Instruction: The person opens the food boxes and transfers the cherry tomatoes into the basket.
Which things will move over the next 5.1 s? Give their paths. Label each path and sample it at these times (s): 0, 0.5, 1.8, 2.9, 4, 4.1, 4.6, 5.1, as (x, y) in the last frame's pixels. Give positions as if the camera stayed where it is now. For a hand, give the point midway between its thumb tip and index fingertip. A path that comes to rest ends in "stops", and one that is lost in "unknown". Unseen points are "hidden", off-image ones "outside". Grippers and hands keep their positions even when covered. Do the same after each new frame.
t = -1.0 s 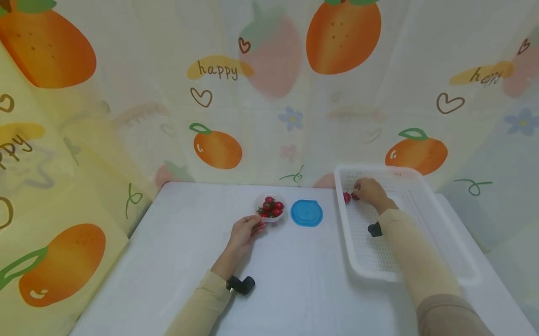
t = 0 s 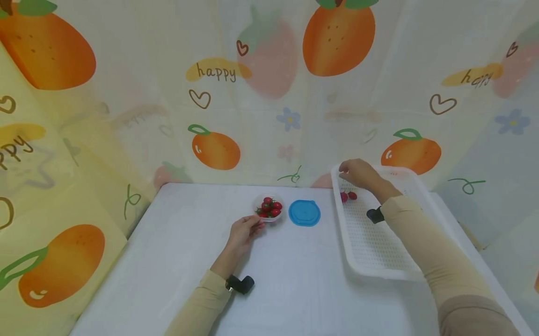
red cherry tomato: hidden hidden hidden hidden (270, 204) (271, 202) (281, 192) (296, 177)
right hand: (334, 174) (312, 170) (268, 200) (266, 209) (268, 205) (269, 204) (276, 195) (291, 182)

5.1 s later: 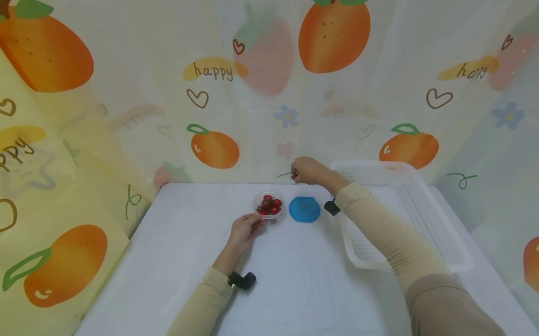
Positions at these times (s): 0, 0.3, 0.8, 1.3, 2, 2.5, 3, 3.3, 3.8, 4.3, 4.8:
red cherry tomato: (295, 175) (306, 166) (330, 160) (349, 165) (359, 182) (359, 190) stops
right hand: (290, 179) (299, 171) (323, 163) (342, 167) (353, 183) (353, 190) (352, 191) (353, 189) (353, 177) (335, 169) (314, 169)

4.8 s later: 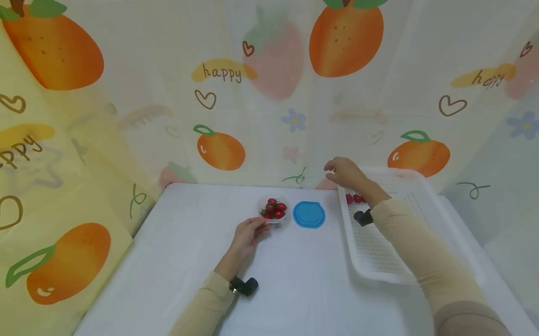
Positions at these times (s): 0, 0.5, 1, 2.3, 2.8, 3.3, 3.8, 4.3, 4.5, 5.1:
red cherry tomato: (281, 207) (281, 207) (281, 207) hidden hidden (279, 203) (290, 191) (311, 177) (320, 174) (353, 171)
right hand: (320, 173) (298, 176) (279, 186) (273, 210) (274, 208) (275, 204) (284, 195) (304, 181) (312, 178) (345, 174)

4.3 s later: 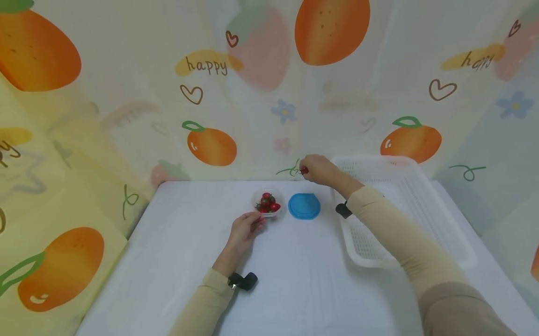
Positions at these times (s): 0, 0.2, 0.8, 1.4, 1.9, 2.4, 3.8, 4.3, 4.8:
red cherry tomato: (304, 170) (312, 166) (345, 162) (361, 168) (368, 180) (369, 187) hidden (369, 190) (369, 190)
right hand: (297, 174) (305, 170) (338, 165) (353, 171) (361, 183) (362, 189) (296, 163) (269, 180) (261, 195)

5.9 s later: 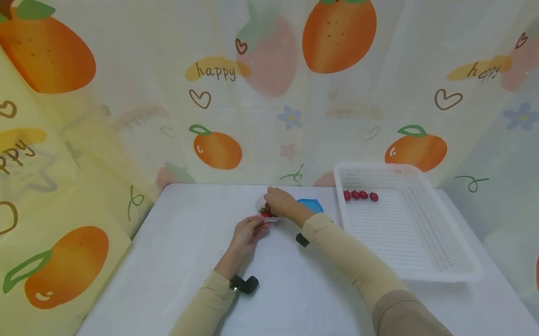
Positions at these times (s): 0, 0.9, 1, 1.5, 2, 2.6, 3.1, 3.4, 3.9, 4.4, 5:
red cherry tomato: hidden hidden (270, 200) (274, 187) (287, 174) (334, 169) (351, 186) (350, 196) (350, 201) (350, 206) (350, 206)
right hand: (266, 206) (267, 205) (267, 204) (267, 190) (280, 176) (326, 170) (343, 188) (343, 201) (342, 206) (343, 200) (331, 180)

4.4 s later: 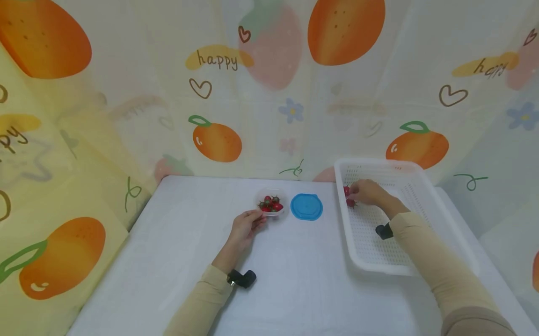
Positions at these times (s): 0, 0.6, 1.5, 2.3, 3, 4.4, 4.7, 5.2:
dark greenish-red cherry tomato: hidden hidden hidden hidden (267, 199) (294, 170) (308, 167) (329, 159)
right hand: (343, 196) (332, 176) (281, 176) (262, 202) (262, 201) (284, 174) (298, 170) (319, 164)

